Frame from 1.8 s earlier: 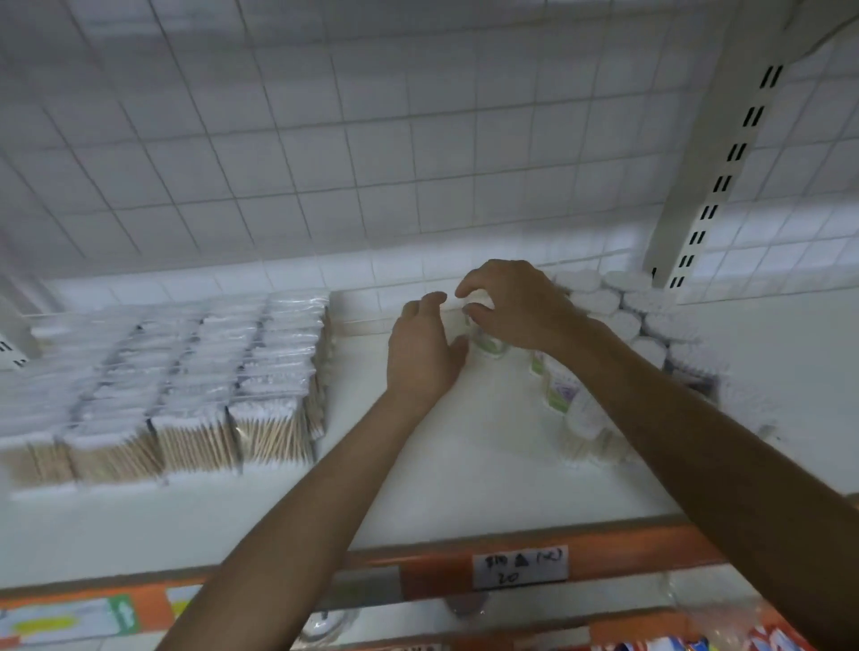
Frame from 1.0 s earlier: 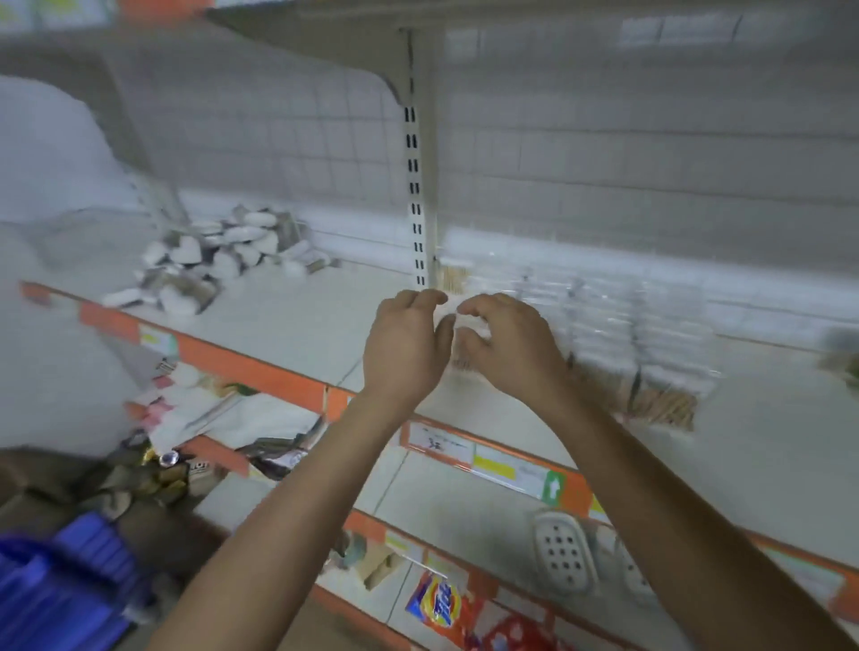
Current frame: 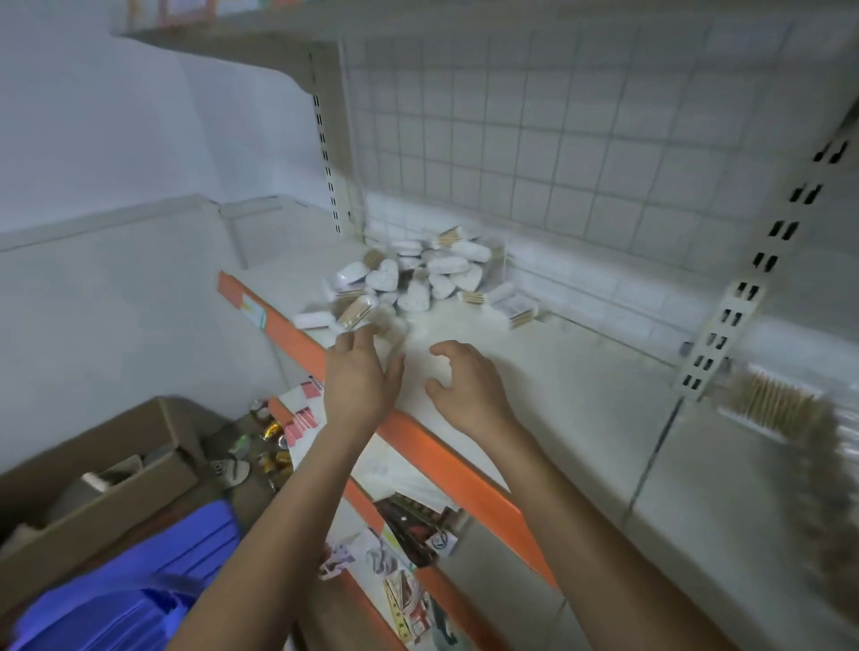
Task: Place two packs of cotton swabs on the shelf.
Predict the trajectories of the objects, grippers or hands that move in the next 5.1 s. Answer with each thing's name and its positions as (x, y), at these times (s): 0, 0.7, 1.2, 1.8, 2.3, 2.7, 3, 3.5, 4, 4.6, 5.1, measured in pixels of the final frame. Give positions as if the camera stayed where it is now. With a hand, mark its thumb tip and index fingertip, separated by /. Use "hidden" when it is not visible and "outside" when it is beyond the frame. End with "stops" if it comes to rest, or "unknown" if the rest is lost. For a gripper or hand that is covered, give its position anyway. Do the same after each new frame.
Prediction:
flat pack of cotton swabs: (356, 311) (358, 305) (462, 306) (618, 360) (706, 363) (778, 415) (781, 380) (770, 409) (772, 409) (776, 410) (779, 411)
heart-shaped cotton swab box: (387, 326) (385, 329) (490, 329) (629, 416) (653, 435) (653, 435) (653, 435) (653, 435) (653, 435) (654, 433) (710, 458)
left hand: (397, 355)/(371, 328) (351, 342)/(363, 312) (460, 324)/(463, 299) (601, 371)/(615, 351) (647, 371)/(683, 355) (712, 369)/(742, 379) (751, 384)/(749, 340) (739, 402)/(722, 401) (742, 402)/(716, 404) (695, 413)/(663, 382) (667, 382)/(657, 413)
right hand: (426, 375)/(431, 343) (396, 342)/(401, 319) (470, 353)/(504, 317) (650, 450)/(637, 386) (761, 395)/(760, 376) (764, 386)/(760, 326) (801, 376)/(798, 348) (840, 386)/(803, 372) (844, 385)/(813, 373) (718, 400)/(712, 377) (664, 474)/(668, 399)

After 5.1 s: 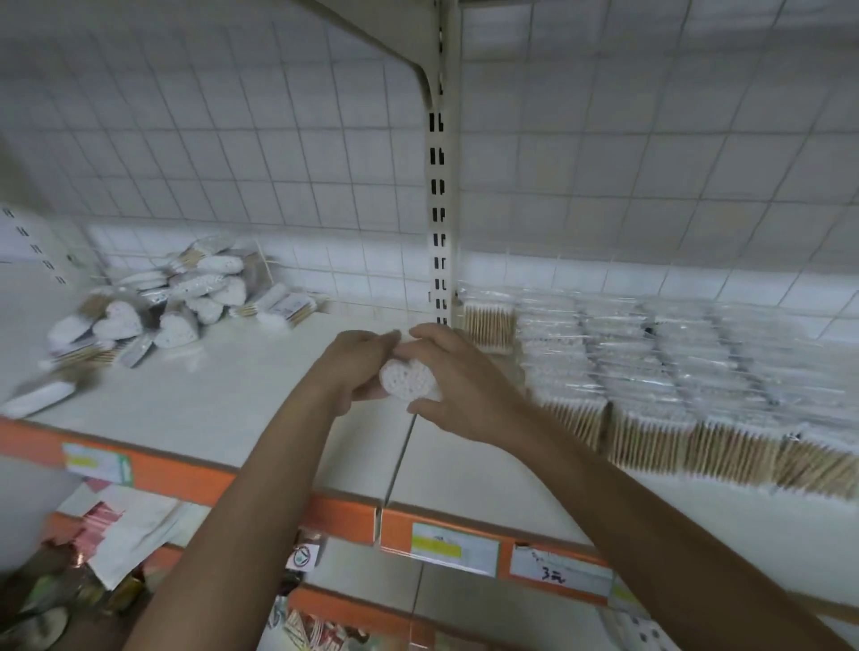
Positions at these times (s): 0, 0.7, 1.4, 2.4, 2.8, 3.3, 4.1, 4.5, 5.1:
heart-shaped cotton swab box: (407, 378) (579, 460) outside outside outside outside outside hidden hidden
left hand: (398, 329)/(403, 357) (558, 451)/(541, 395) outside outside outside outside (843, 413)/(841, 373) (498, 490)/(479, 446) (286, 394)/(256, 353)
right hand: (407, 404)/(395, 343) (590, 381)/(585, 350) outside outside outside outside outside/(857, 369) (532, 463)/(509, 422) (315, 406)/(304, 373)

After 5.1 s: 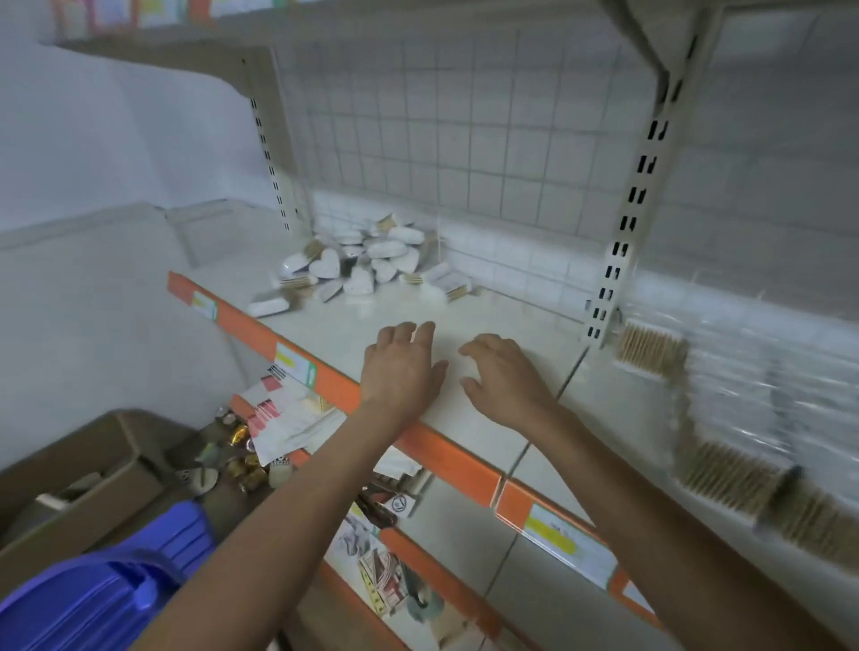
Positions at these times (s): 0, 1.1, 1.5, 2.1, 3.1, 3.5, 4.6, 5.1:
flat pack of cotton swabs: (450, 285) (425, 278) (442, 303) (486, 346) (573, 323) (601, 334) (641, 354) (641, 354)
flat pack of cotton swabs: (428, 274) hidden hidden (472, 348) stops
left hand: (443, 354)/(427, 314) (396, 286)/(410, 275) (424, 314)/(437, 286) (471, 365)/(486, 320) (559, 327)/(554, 300) (584, 336)/(599, 309) (625, 368)/(616, 353) (623, 363)/(612, 339)
right hand: (463, 373)/(460, 341) (425, 293)/(425, 267) (458, 320)/(441, 295) (468, 372)/(504, 331) (559, 341)/(597, 305) (607, 315)/(632, 297) (687, 337)/(671, 323) (675, 333)/(671, 311)

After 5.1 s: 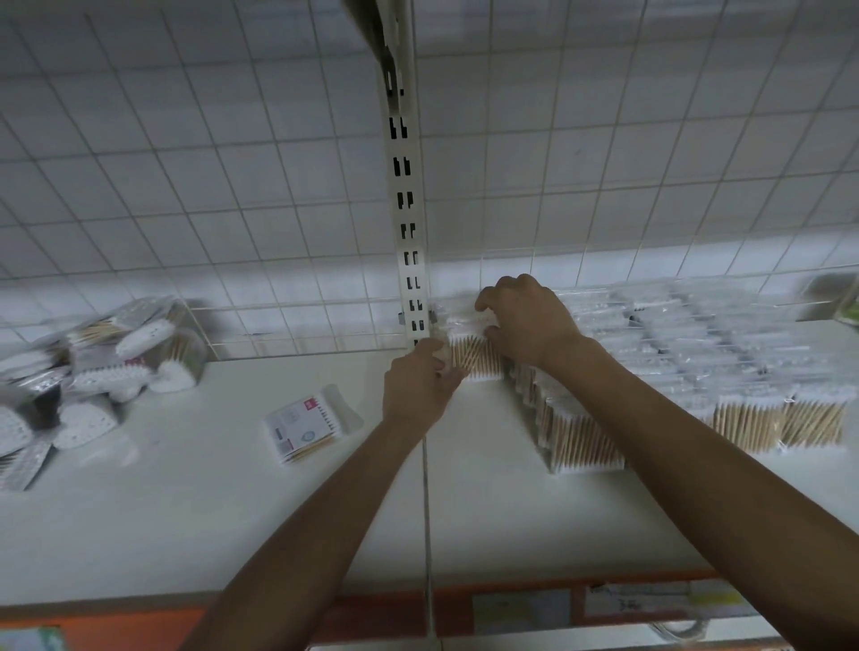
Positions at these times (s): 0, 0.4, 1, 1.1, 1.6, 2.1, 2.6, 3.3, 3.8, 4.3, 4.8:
flat pack of cotton swabs: (303, 427) (311, 419) (323, 406) (330, 390) (412, 356) (477, 362) (480, 366) (473, 361) stops
flat pack of cotton swabs: (145, 338) (145, 338) (145, 338) (145, 338) (145, 338) (145, 338) (145, 338) (145, 338) (145, 338) (142, 339) (202, 354)
flat pack of cotton swabs: (113, 323) (113, 323) (113, 323) (113, 323) (113, 323) (113, 323) (113, 323) (113, 323) (121, 322) (130, 320) (184, 335)
left hand: (462, 366)/(440, 345) (357, 380)/(344, 350) (322, 428)/(306, 392) (322, 408)/(308, 389) (397, 372)/(384, 360) (465, 377)/(449, 373) (466, 382)/(453, 375) (333, 362)/(325, 342) (110, 358)/(93, 326) (96, 337)/(107, 322) (163, 353)/(167, 353)
right hand: (494, 321)/(479, 300) (378, 390)/(370, 367) (341, 398)/(332, 384) (336, 380)/(334, 366) (428, 342)/(418, 317) (504, 328)/(491, 326) (519, 334)/(496, 327) (359, 364)/(354, 336) (166, 359)/(169, 325) (153, 350)/(149, 323) (214, 336)/(222, 329)

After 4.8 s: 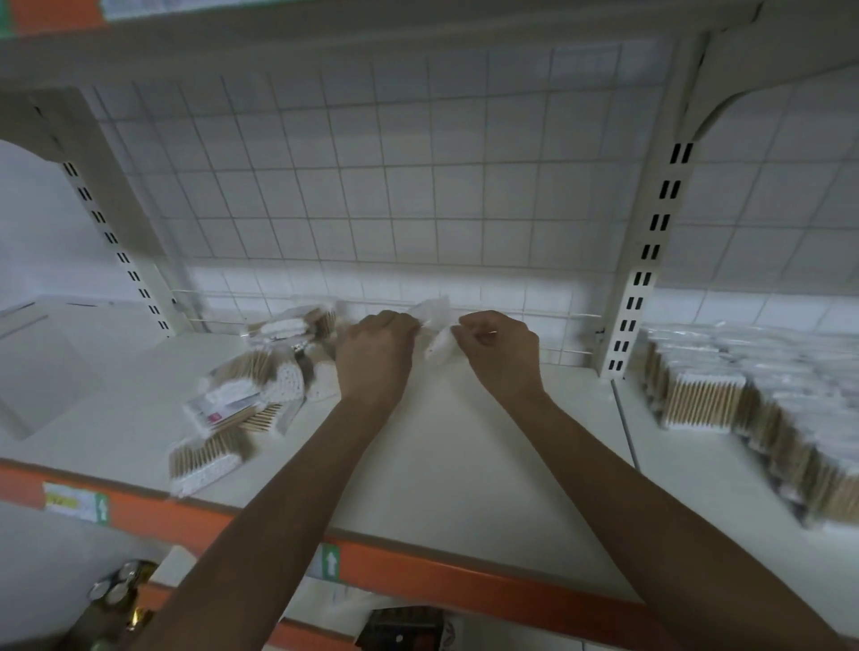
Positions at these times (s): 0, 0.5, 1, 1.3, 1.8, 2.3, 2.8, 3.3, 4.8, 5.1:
flat pack of cotton swabs: (440, 341) (593, 419) (663, 429) (695, 422) (708, 415) (714, 415) (720, 410) (720, 410) hidden hidden
flat pack of cotton swabs: (419, 322) (545, 403) (538, 421) (538, 421) (538, 421) (538, 421) (569, 422) (603, 411) (715, 432) (714, 434)
left hand: (408, 335)/(410, 335) (523, 423)/(528, 426) (656, 448)/(645, 427) (667, 429)/(655, 418) (687, 415)/(671, 407) (695, 413)/(678, 405) (587, 445)/(560, 402) (606, 417)/(598, 417) (703, 438)/(689, 438) (693, 431)/(669, 408)
right hand: (458, 327)/(460, 322) (615, 402)/(609, 392) (701, 420)/(690, 400) (750, 408)/(720, 381) (765, 387)/(725, 372) (765, 384)/(730, 367) (627, 423)/(607, 408) (618, 425)/(616, 375) (774, 398)/(746, 392) (771, 401)/(746, 374)

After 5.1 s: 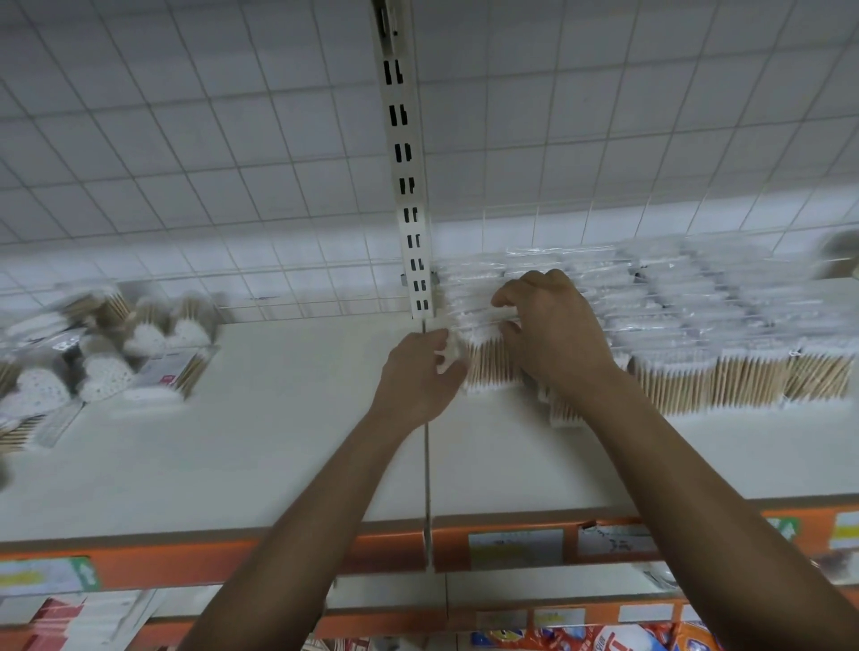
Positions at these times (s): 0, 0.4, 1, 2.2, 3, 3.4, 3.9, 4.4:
flat pack of cotton swabs: (169, 375) (169, 375) (164, 367) (276, 328) (437, 347) (475, 356) (504, 382) (503, 381)
heart-shaped cotton swab box: (192, 323) (192, 323) (173, 325) (340, 370) (357, 377) (365, 381) stops
left hand: (466, 358)/(454, 340) (340, 366)/(324, 337) (174, 374)/(154, 357) (277, 335)/(279, 327) (436, 335)/(433, 317) (463, 365)/(445, 375) (498, 388)/(470, 370) (490, 384)/(462, 358)
right hand: (517, 319)/(500, 297) (341, 363)/(335, 339) (197, 351)/(163, 317) (354, 383)/(338, 353) (458, 356)/(465, 326) (515, 339)/(506, 314) (535, 358)/(531, 353) (541, 365)/(524, 347)

